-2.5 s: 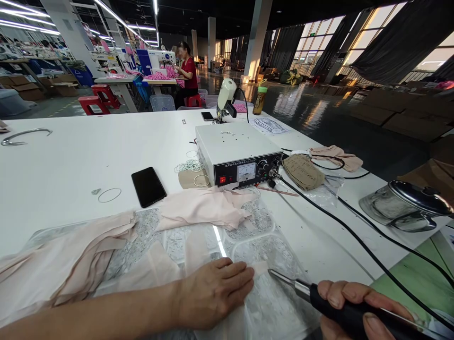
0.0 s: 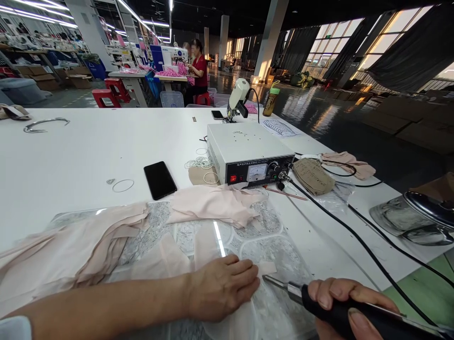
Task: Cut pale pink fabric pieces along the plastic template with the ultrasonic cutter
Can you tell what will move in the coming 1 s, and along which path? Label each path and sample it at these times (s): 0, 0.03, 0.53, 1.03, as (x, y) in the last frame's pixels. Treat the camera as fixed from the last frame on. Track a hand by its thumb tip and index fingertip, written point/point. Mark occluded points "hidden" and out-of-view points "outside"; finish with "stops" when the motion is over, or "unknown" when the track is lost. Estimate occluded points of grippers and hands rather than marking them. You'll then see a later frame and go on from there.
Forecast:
black ultrasonic cutter with metal tip: (337, 313) (337, 312) (344, 306) hidden
left hand: (253, 294)/(259, 282) (253, 294)/(259, 282) (254, 310)/(258, 294) (237, 308)/(236, 303)
right hand: (351, 299)/(355, 306) (351, 298)/(354, 305) (353, 295)/(363, 296) unknown

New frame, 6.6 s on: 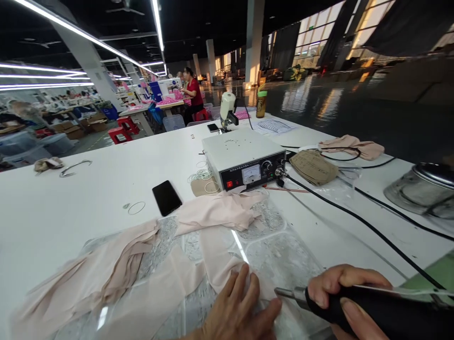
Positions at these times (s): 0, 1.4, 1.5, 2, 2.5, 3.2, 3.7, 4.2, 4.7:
black ultrasonic cutter with metal tip: hidden (325, 281) (324, 279) (325, 279) (370, 335) outside outside outside outside
sheer pale pink fabric piece: (231, 269) (228, 266) (228, 266) (228, 267) (242, 291) (249, 317) (253, 311) (254, 309) (253, 317)
left hand: (277, 336)/(279, 298) (285, 337)/(278, 295) (285, 337)/(279, 295) outside/(277, 295) (239, 274)/(242, 273) (262, 308)/(274, 297) (273, 293)/(281, 287) (272, 293)/(275, 291) (278, 302)/(287, 308)

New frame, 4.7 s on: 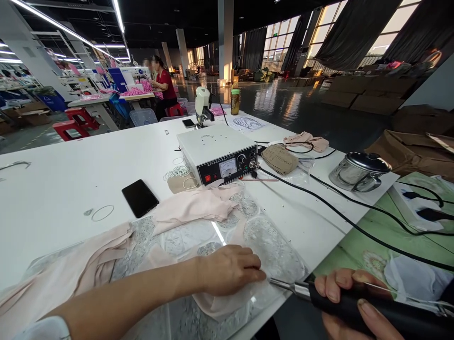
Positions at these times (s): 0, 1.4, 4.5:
right hand: (358, 292)/(361, 286) (367, 293)/(360, 288) unknown

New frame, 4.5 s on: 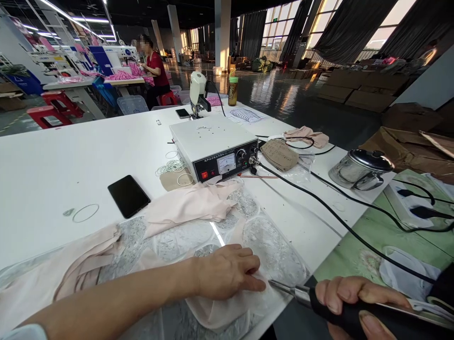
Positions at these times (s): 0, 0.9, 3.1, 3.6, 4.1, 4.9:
black ultrasonic cutter with metal tip: hidden (413, 332) hidden (332, 298) (332, 296) (327, 289)
sheer pale pink fabric piece: (233, 300) (249, 289) (238, 298) stops
left hand: (249, 280)/(258, 286) (255, 274)/(261, 273) (247, 280)/(250, 278) stops

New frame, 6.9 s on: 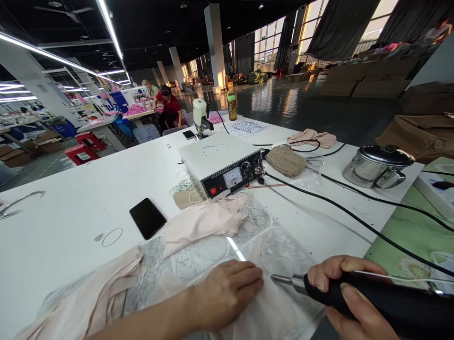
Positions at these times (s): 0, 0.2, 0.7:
black ultrasonic cutter with metal tip: (356, 297) (354, 290) (343, 279)
sheer pale pink fabric piece: (259, 308) (258, 302) (256, 299)
right hand: (344, 277)/(349, 277) (334, 269)/(339, 269) (329, 262)/(333, 260)

